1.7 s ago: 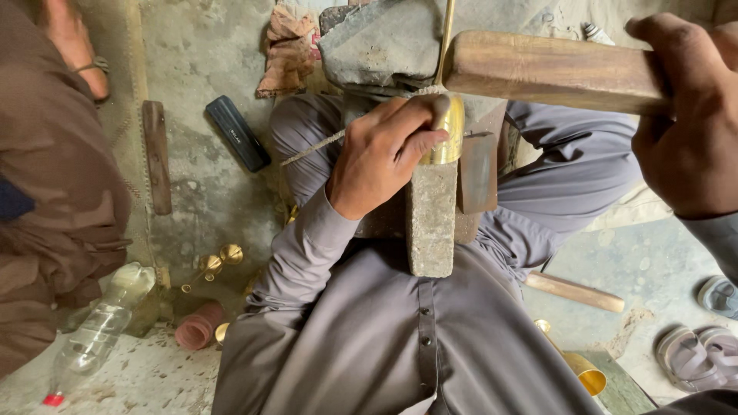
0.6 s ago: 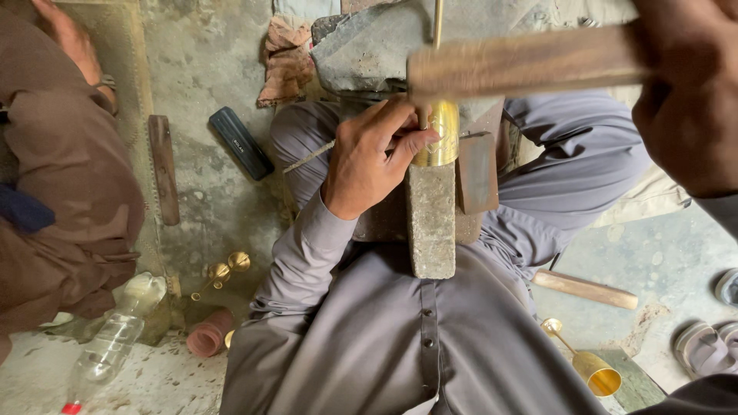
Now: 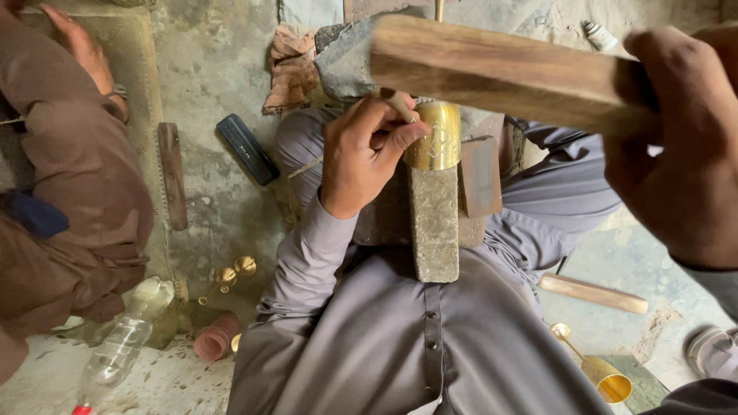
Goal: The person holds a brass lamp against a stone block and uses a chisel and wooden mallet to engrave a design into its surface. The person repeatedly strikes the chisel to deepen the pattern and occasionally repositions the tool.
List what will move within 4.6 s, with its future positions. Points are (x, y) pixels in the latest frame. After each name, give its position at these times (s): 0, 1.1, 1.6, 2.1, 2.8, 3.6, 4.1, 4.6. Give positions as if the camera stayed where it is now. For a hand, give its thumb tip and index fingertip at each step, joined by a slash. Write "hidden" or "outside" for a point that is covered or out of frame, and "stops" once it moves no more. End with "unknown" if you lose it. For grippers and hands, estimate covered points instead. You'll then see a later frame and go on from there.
wooden mallet: (542, 81) (508, 81) (521, 70) (501, 79) (503, 102) (510, 85) (671, 89) (572, 89)
small metal chisel: (404, 111) (422, 119) (426, 111) (428, 119) (409, 124) (388, 128) (478, 122) (478, 121)
long-stemmed brass lamp cup: (437, 133) (437, 133) (437, 133) (437, 133) (437, 133) (449, 132) (460, 137) (460, 137)
left hand: (425, 128)/(409, 115) (439, 136)/(420, 120) (443, 132)/(429, 107) (443, 137)/(440, 106) (435, 134)/(429, 109) (416, 140)/(404, 121) (485, 147)/(488, 100) (482, 145)/(485, 104)
right hand: (637, 107)/(639, 66) (626, 115)/(630, 72) (630, 114)/(638, 74) (632, 119)/(640, 88) (579, 127)/(589, 90) (477, 137)/(488, 92) (588, 159)/(638, 106) (613, 138)/(642, 95)

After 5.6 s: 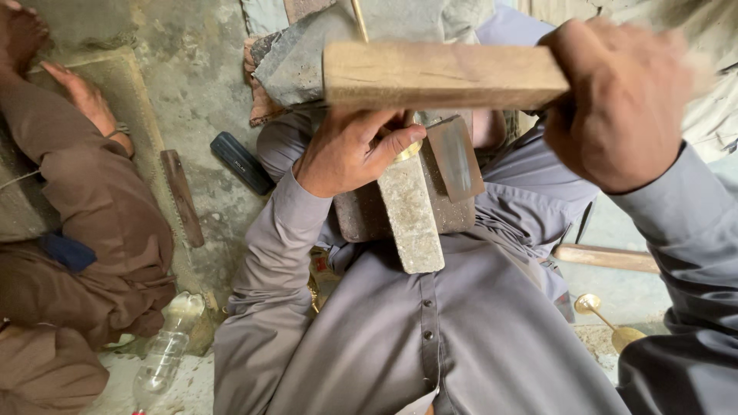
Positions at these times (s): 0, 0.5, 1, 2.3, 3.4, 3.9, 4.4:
wooden mallet: (484, 76) (485, 67) (482, 52) (499, 36) (425, 46) (485, 29) (429, 67)
small metal chisel: (409, 119) (411, 114) (413, 106) (375, 119) stops
left hand: (422, 137)/(417, 107) (422, 135)/(419, 100) (423, 134)/(419, 100) (396, 134)/(383, 113) (398, 134)/(388, 107) (398, 135)/(390, 103) (398, 136)/(395, 108)
right hand: (572, 93)/(564, 62) (562, 84)/(562, 59) (562, 97)/(569, 64) (570, 70)/(502, 24) (530, 79)/(504, 6) (556, 61)/(500, 17) (551, 68)/(512, 27)

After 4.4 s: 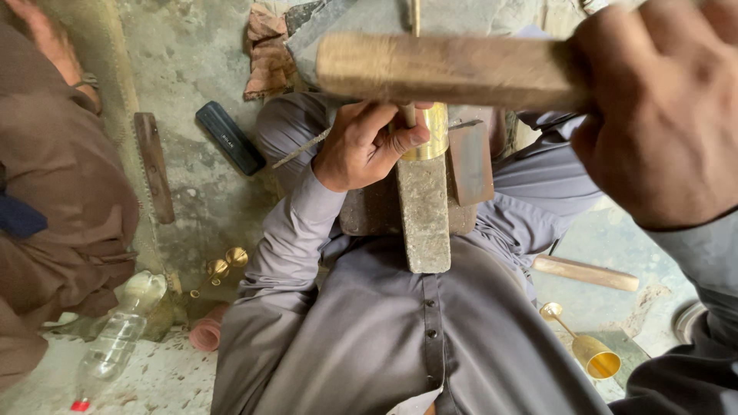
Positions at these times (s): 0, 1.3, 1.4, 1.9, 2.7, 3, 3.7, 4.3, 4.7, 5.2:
wooden mallet: (484, 71) (637, 62) (623, 65) (707, 60) (627, 34) (626, 28) (568, 41) (563, 50) (533, 55) (523, 59)
small metal chisel: (409, 116) (344, 115) (344, 111) (433, 97) (427, 86) (431, 83) (436, 80) (437, 88) (443, 91) (446, 93)
left hand: (427, 135)/(427, 107) (367, 124)/(348, 102) (381, 129)/(347, 97) (447, 126)/(432, 89) (442, 116)/(422, 80) (442, 114)/(425, 78) (446, 113)/(430, 70) (443, 120)/(430, 76) (450, 119)/(437, 79) (451, 119)/(442, 78)
right hand: (606, 93)/(587, 46) (555, 143)/(574, 139) (547, 153)/(573, 143) (602, 156)/(648, 114) (657, 86)/(663, 43) (643, 85)/(649, 50) (634, 91)/(641, 61) (642, 103)/(639, 79) (649, 118)/(643, 91) (620, 126)/(625, 98)

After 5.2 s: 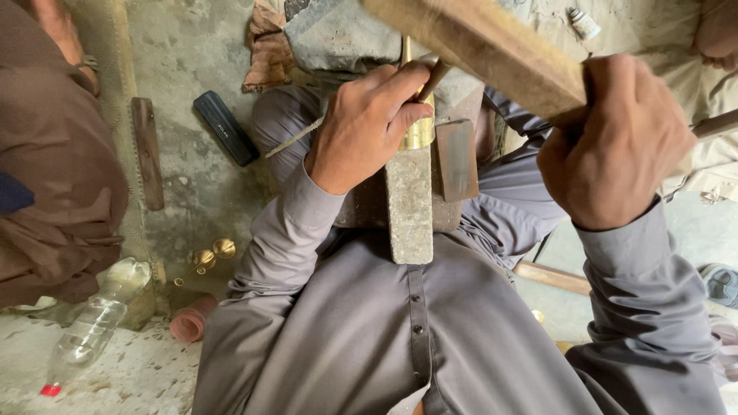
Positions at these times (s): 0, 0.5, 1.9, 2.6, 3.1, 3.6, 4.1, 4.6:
wooden mallet: (507, 55) (648, 43) (562, 39) (493, 60) (470, 37) (562, 44) (445, 41) (497, 30)
small metal chisel: (431, 83) (412, 91) (421, 91) (425, 103) (424, 95) (391, 83) (397, 93) (396, 86)
left hand: (435, 110)/(428, 67) (428, 115)/(410, 85) (431, 116)/(420, 79) (434, 119)/(421, 90) (432, 120)/(419, 94) (416, 105)/(401, 88) (416, 107)/(396, 89) (416, 109)/(397, 94)
right hand: (597, 126)/(601, 97) (562, 87)/(622, 24) (575, 70)/(559, 37) (591, 74)/(570, 19) (573, 102)/(574, 67) (569, 86)/(600, 16) (578, 63)/outside (572, 62)/(544, 3)

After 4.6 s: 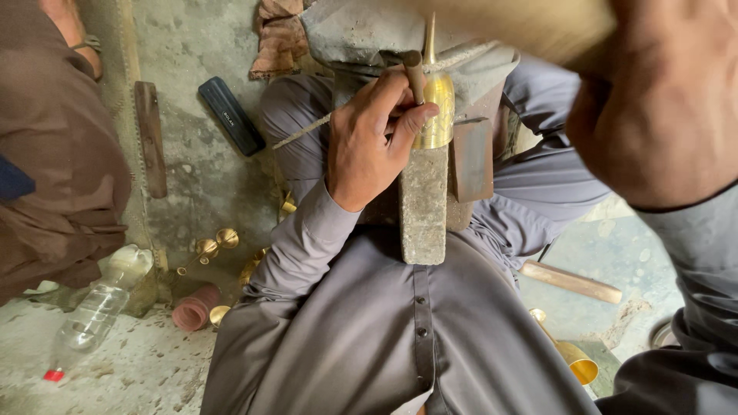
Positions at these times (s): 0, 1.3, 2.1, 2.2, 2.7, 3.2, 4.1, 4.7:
wooden mallet: (536, 25) (467, 51) (525, 56) (521, 66) (508, 85) (594, 75) (605, 79) (645, 60)
small metal chisel: (416, 81) (419, 97) (395, 92) (384, 98) (379, 102) (391, 57) (501, 78) (501, 75)
long-stemmed brass lamp cup: (434, 111) (434, 111) (434, 111) (434, 111) (425, 117) (447, 117) stops
left hand: (437, 106)/(416, 89) (437, 114)/(416, 104) (414, 114)/(400, 96) (404, 121)/(390, 106) (396, 130)/(390, 99) (414, 82)/(403, 60) (483, 109)/(505, 63) (481, 108)/(490, 62)
right hand: (614, 64)/outside (635, 88)/(606, 11) (528, 117)/(543, 69) (498, 138)/(507, 70) (480, 172)/(482, 106) (530, 176)/(554, 132) (601, 149)/(643, 103) (601, 143)/(647, 91)

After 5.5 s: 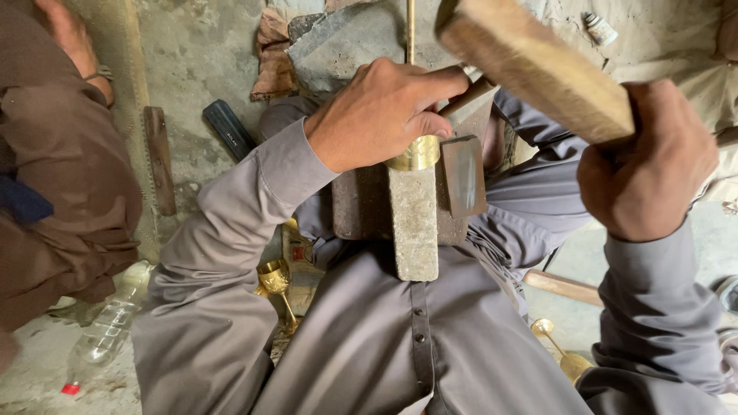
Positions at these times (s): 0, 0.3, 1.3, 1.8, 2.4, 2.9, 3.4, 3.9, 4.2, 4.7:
wooden mallet: (548, 75) (538, 65) (616, 50) (602, 26) (562, 11) (591, 3) outside (454, 18) (462, 7) (445, 3)
small metal chisel: (465, 100) (458, 94) (454, 80) (443, 76) (428, 71) (418, 69) (407, 71) (398, 81) (393, 79) (384, 80)
left hand: (454, 132)/(460, 89) (455, 127)/(455, 83) (454, 121)/(442, 78) (450, 119)/(428, 85) (441, 110)/(417, 81) (433, 108)/(410, 78) (425, 107)/(407, 69) (419, 107)/(400, 82) (413, 108)/(393, 86) (404, 108)/(388, 91)
right hand: (604, 134)/(614, 103) (607, 120)/(628, 87) (625, 97)/(631, 50) (646, 70)/(626, 27) (639, 53)/outside (613, 49)/outside (618, 40)/outside (616, 20)/outside (631, 6)/outside (597, 11)/outside

